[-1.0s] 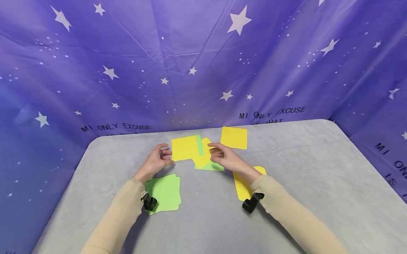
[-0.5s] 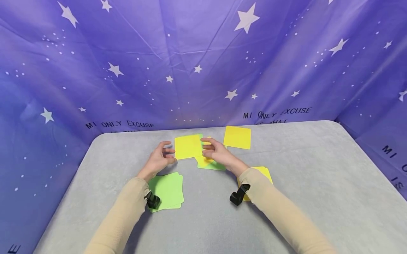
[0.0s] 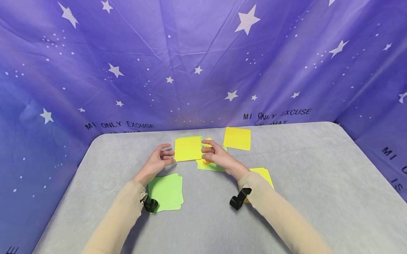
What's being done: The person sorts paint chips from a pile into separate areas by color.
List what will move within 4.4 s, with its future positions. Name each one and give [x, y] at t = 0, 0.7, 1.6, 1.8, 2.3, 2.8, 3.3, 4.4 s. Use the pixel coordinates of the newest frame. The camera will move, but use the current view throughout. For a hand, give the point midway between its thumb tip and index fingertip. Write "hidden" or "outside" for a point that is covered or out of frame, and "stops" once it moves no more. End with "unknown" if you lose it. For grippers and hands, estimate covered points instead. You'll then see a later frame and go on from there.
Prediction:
yellow square paint chip: [188, 148] [196, 154] [213, 162] [218, 164] [230, 166] [240, 169] [248, 173] [254, 182]
left hand: [174, 153] [184, 158] [201, 165] [206, 166] [218, 168] [228, 170] [235, 173] [234, 182]
right hand: [204, 149] [211, 155] [229, 159] [234, 161] [247, 163] [257, 166] [265, 171] [269, 179]

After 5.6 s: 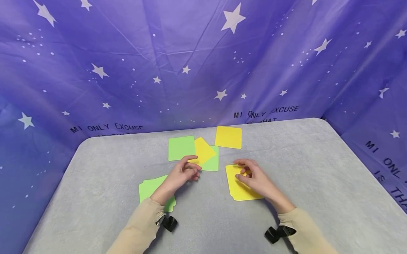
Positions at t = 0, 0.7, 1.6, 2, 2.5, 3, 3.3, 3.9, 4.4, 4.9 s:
green square paint chip: [181, 148] [181, 148] [182, 148] [185, 149] [191, 153] [199, 158] [202, 161] [197, 167] [188, 169] [179, 172]
left hand: [200, 165] [179, 155] [169, 153] [170, 154] [179, 157] [186, 159] [188, 161] [184, 166] [174, 169] [167, 174]
right hand: [238, 170] [215, 158] [198, 150] [200, 149] [208, 152] [215, 155] [217, 157] [213, 162] [203, 165] [194, 169]

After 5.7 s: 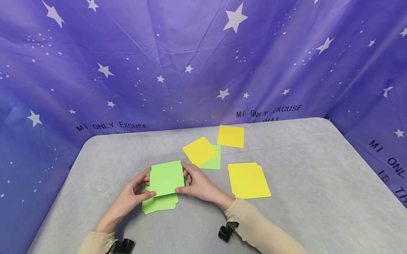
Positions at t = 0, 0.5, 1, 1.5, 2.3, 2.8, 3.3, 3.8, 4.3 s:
green square paint chip: [167, 178] [160, 186] [160, 194] stops
left hand: [155, 180] [146, 186] [140, 187] [148, 183] [170, 171] [184, 163] [190, 160] [190, 157] [191, 156]
right hand: [181, 176] [174, 182] [176, 188] [184, 184] [204, 163] [212, 153] [215, 150] [219, 148] [220, 150]

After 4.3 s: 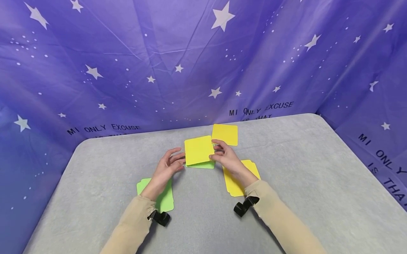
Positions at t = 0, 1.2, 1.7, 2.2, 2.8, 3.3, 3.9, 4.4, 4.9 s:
yellow square paint chip: [199, 150] [211, 155] [218, 155] [228, 155] [234, 162] [239, 170] stops
left hand: [184, 156] [201, 159] [207, 160] [215, 160] [223, 167] [222, 175] [220, 176] [217, 163] [214, 144]
right hand: [214, 149] [225, 155] [232, 156] [241, 156] [248, 164] [256, 170] [253, 162] [246, 149] [241, 141]

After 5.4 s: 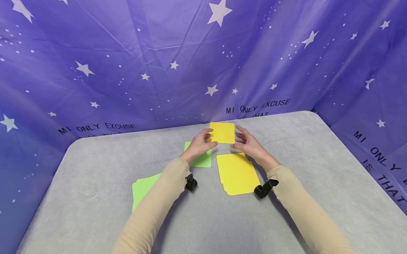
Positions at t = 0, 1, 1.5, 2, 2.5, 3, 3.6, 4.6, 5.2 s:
yellow square paint chip: [222, 133] [225, 131] [225, 135] [220, 144] [216, 144] [206, 149] [188, 158] [166, 175] [153, 184]
left hand: [218, 136] [219, 136] [216, 140] [211, 150] [207, 150] [196, 155] [178, 165] [154, 182] [142, 191]
right hand: [237, 135] [241, 134] [240, 137] [236, 147] [232, 148] [221, 153] [206, 162] [184, 177] [173, 185]

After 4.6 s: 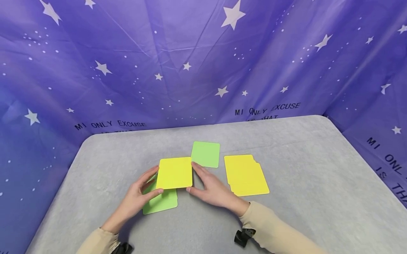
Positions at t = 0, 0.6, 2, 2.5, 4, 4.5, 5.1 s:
yellow square paint chip: [175, 173] [163, 181] [186, 175] [217, 167] [243, 172] stops
left hand: [164, 179] [152, 188] [175, 181] [206, 173] [206, 158] [199, 154] [200, 155]
right hand: [192, 176] [181, 182] [205, 179] [236, 174] [245, 169] [219, 157] [222, 156]

